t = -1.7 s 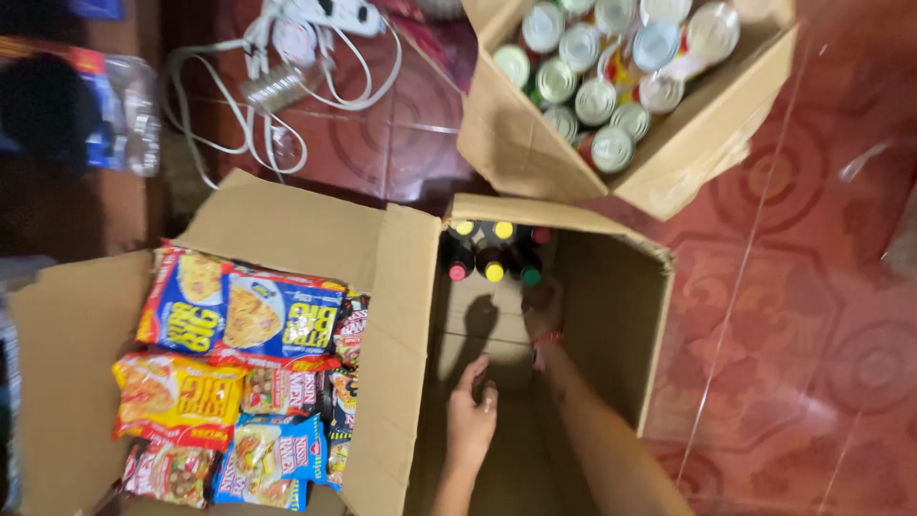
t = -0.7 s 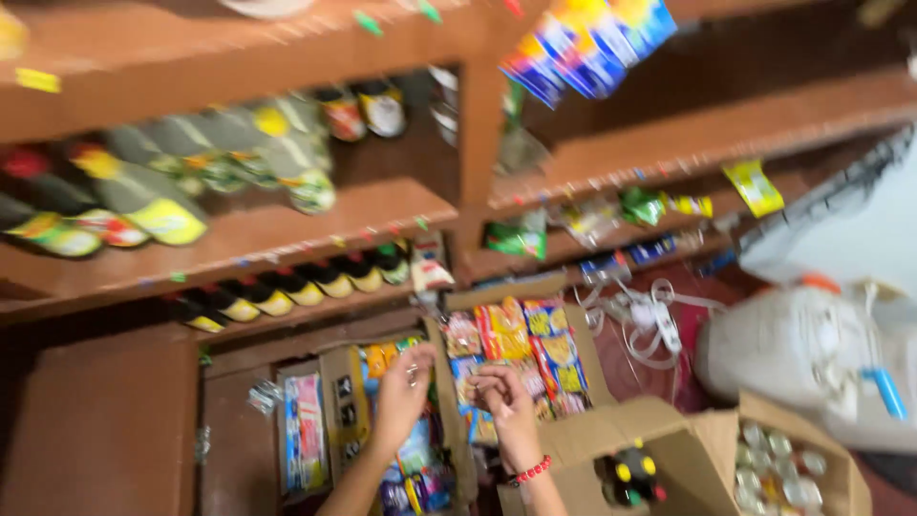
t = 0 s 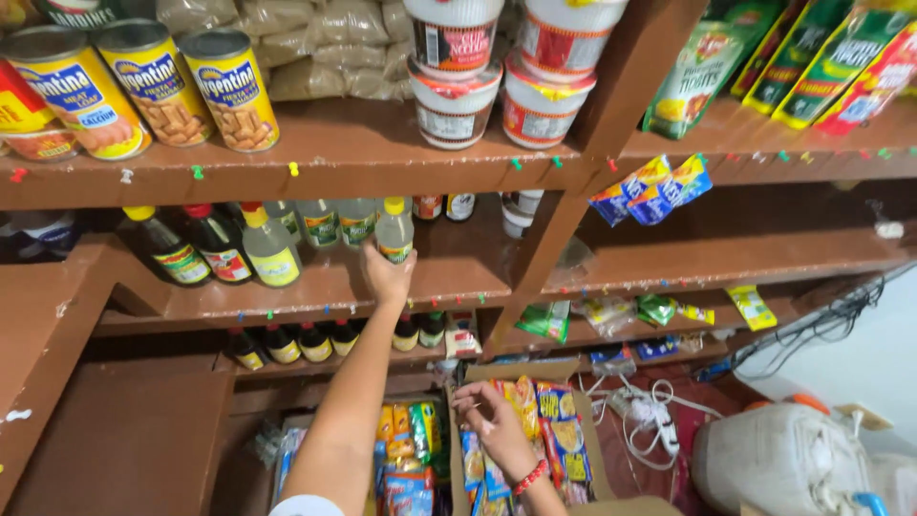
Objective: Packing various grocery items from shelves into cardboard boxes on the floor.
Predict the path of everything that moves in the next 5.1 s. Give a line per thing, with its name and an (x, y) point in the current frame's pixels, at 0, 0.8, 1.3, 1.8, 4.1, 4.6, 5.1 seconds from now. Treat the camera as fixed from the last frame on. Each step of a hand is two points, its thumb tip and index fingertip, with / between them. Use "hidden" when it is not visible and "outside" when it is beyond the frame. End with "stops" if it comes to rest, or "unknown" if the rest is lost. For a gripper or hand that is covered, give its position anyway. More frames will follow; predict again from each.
clear vinegar bottle with yellow cap: (394, 232) (338, 384) (314, 412) (299, 395) (523, 495) outside outside
clear vinegar bottle with yellow cap: (355, 222) (355, 222) (359, 218) (360, 275) outside outside outside
clear vinegar bottle with yellow cap: (318, 222) (318, 222) (318, 222) (318, 222) outside outside outside
left hand: (413, 250)/(373, 233) (350, 397)/(336, 373) (326, 427)/(313, 397) (300, 407)/(307, 370) (511, 486)/(525, 501) outside unknown
right hand: (464, 408)/(458, 398) (375, 249)/(379, 235) (342, 218)/(359, 194) (344, 260)/(349, 238) (632, 515)/(636, 511) outside outside

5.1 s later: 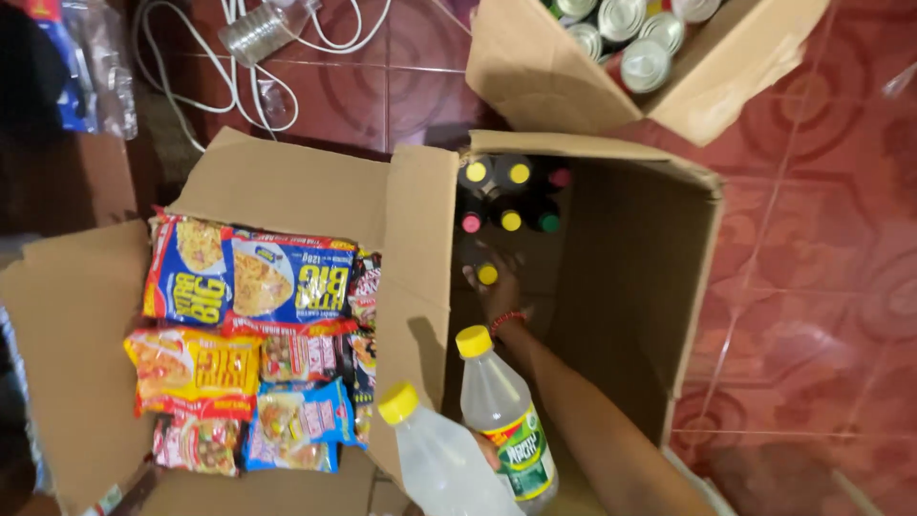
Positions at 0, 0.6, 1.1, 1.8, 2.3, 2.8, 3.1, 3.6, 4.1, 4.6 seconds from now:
clear vinegar bottle with yellow cap: outside (483, 453) (510, 394) (499, 373) (537, 347) (556, 256) (550, 251) (543, 238) stops
clear vinegar bottle with yellow cap: (533, 479) (522, 413) (517, 283) (511, 242) stops
right hand: (467, 267)/(484, 241) (537, 309)/(499, 303) (522, 295)/(531, 275) (548, 296)/(545, 279) (541, 361)/(557, 341) (556, 269)/(565, 273) (551, 280)/(566, 266) (529, 461)/(528, 412) outside unknown

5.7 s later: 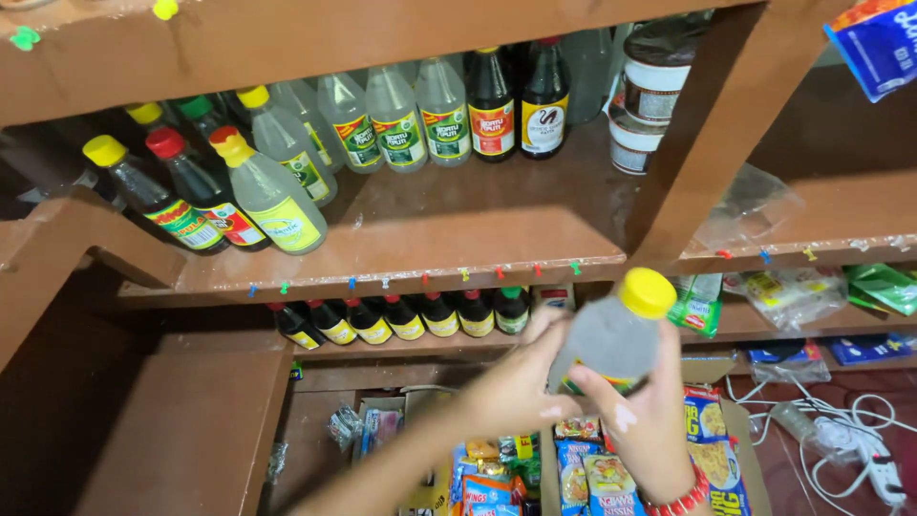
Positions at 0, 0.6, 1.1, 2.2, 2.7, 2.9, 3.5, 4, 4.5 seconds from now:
clear vinegar bottle with yellow cap: (609, 344) (631, 380) (661, 402) outside outside outside outside hidden hidden
dark sauce bottle with yellow cap and orange label: (490, 107) (500, 101) (496, 149) outside outside hidden hidden hidden hidden
left hand: (588, 404)/(594, 324) (504, 96)/(485, 40) (532, 149)/(506, 127) outside outside outside outside (695, 493)/(711, 490) (583, 185)/(568, 166)
right hand: (572, 372)/(617, 313) (600, 403)/(649, 338) (630, 420)/(683, 366) outside outside outside outside (746, 510)/(738, 496) (634, 329)/(625, 320)

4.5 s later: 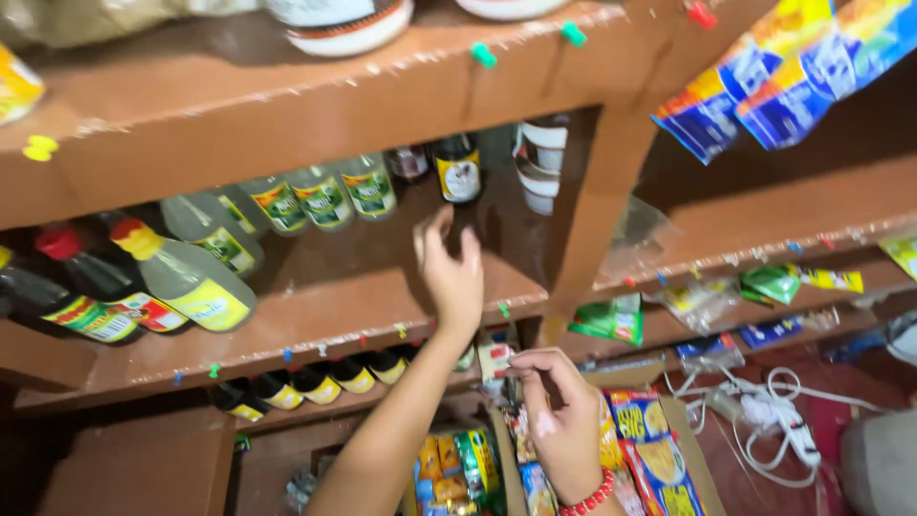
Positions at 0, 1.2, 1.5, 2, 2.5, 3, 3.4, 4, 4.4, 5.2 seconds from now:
soy sauce bottle with red cap and yellow-white label: (457, 169) (390, 267) (379, 252) (395, 237) (393, 238) (397, 248) (395, 254) (386, 362) (508, 479) outside
small dark sauce bottle with yellow cap: hidden (428, 147) (428, 147) (428, 147) (426, 141) (401, 162) (396, 178) (529, 339) outside outside
small dark sauce bottle with yellow cap: (410, 162) (410, 162) (410, 162) (410, 162) (410, 162) (384, 158) (374, 172) (491, 347) outside outside
left hand: (469, 232)/(452, 215) (423, 296)/(379, 270) (403, 276)/(346, 278) (407, 276)/(346, 271) (408, 279)/(344, 271) (404, 276)/(341, 272) (406, 279)/(342, 273) (433, 370)/(418, 354) unknown
right hand: (528, 373)/(518, 364) (467, 305)/(461, 297) (467, 232)/(463, 220) (445, 166)/(474, 132) (434, 171)/(465, 140) (380, 120)/(383, 77) (377, 134)/(369, 92) (557, 363)/(587, 327) outside outside

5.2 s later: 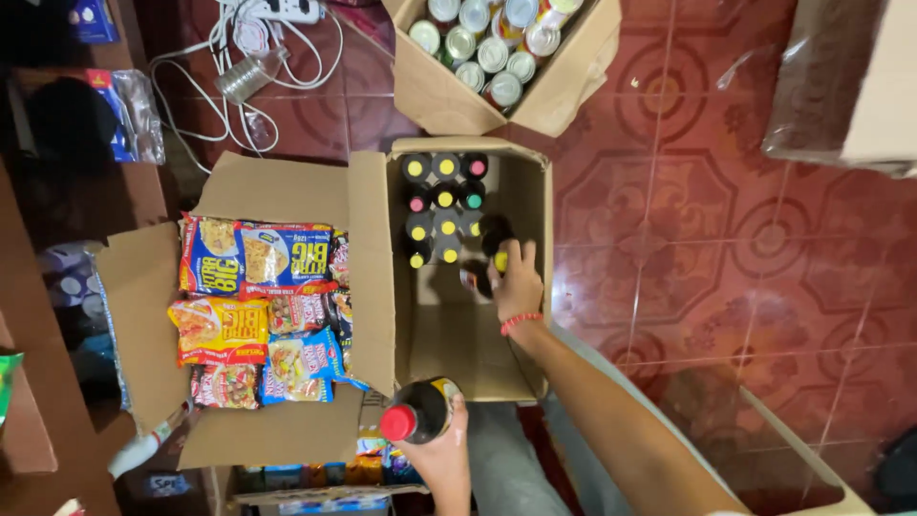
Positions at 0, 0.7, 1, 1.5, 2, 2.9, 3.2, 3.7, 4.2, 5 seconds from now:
soy sauce bottle with red cap and yellow-white label: (421, 411) (419, 372) (424, 368) (446, 323) (453, 315) (468, 313) (478, 273) (480, 250) (463, 388) hidden
small dark sauce bottle with yellow cap: (496, 241) (499, 177) (499, 177) (499, 177) (501, 171) (495, 183) (495, 183) (495, 183) (495, 183) hidden
small dark sauce bottle with yellow cap: (480, 278) (487, 231) (498, 243) (499, 215) (499, 214) (499, 214) (499, 214) (499, 214) (499, 214) hidden
left hand: (458, 396)/(409, 397) (453, 371)/(405, 356) (455, 369)/(410, 354) (468, 328)/(431, 311) (470, 323)/(439, 303) (464, 326)/(453, 295) (467, 330)/(447, 302) (455, 352)/(436, 324) (429, 479)/(414, 459) outside
right hand: (494, 261)/(505, 246) (492, 228)/(505, 214) (497, 251)/(500, 245) (497, 220)/(496, 215) (499, 200)/(508, 167) (462, 326)/(469, 303) (478, 292)/(488, 282) (487, 272)/(486, 251) (480, 452)/(459, 412) outside

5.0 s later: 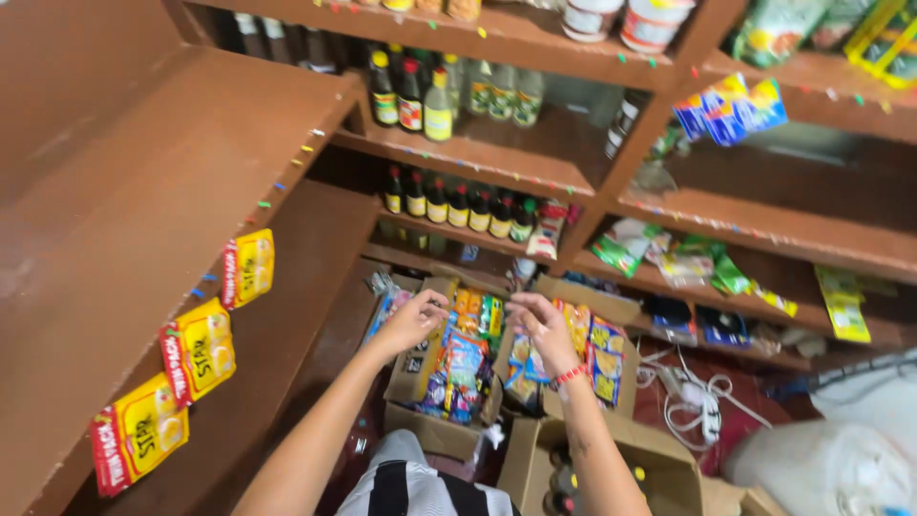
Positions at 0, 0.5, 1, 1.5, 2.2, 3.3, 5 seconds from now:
soy sauce bottle with red cap and red label: (410, 97) (410, 97) (410, 97) (413, 87) (395, 118) (360, 212) (362, 212)
dark sauce bottle with green cap: hidden hidden hidden hidden (398, 64) (402, 76) (380, 116)
left hand: (439, 316)/(444, 303) (414, 187)/(421, 182) (411, 84)/(388, 50) (414, 88)/(401, 65) (403, 100)/(391, 93) (352, 171)/(351, 169) (354, 170)/(355, 175)
right hand: (521, 308)/(514, 297) (448, 203)/(444, 198) (450, 186)/(444, 179) (433, 216)/(429, 210) (431, 197)/(427, 188) (399, 68)/(419, 55) (386, 117)/(393, 107)

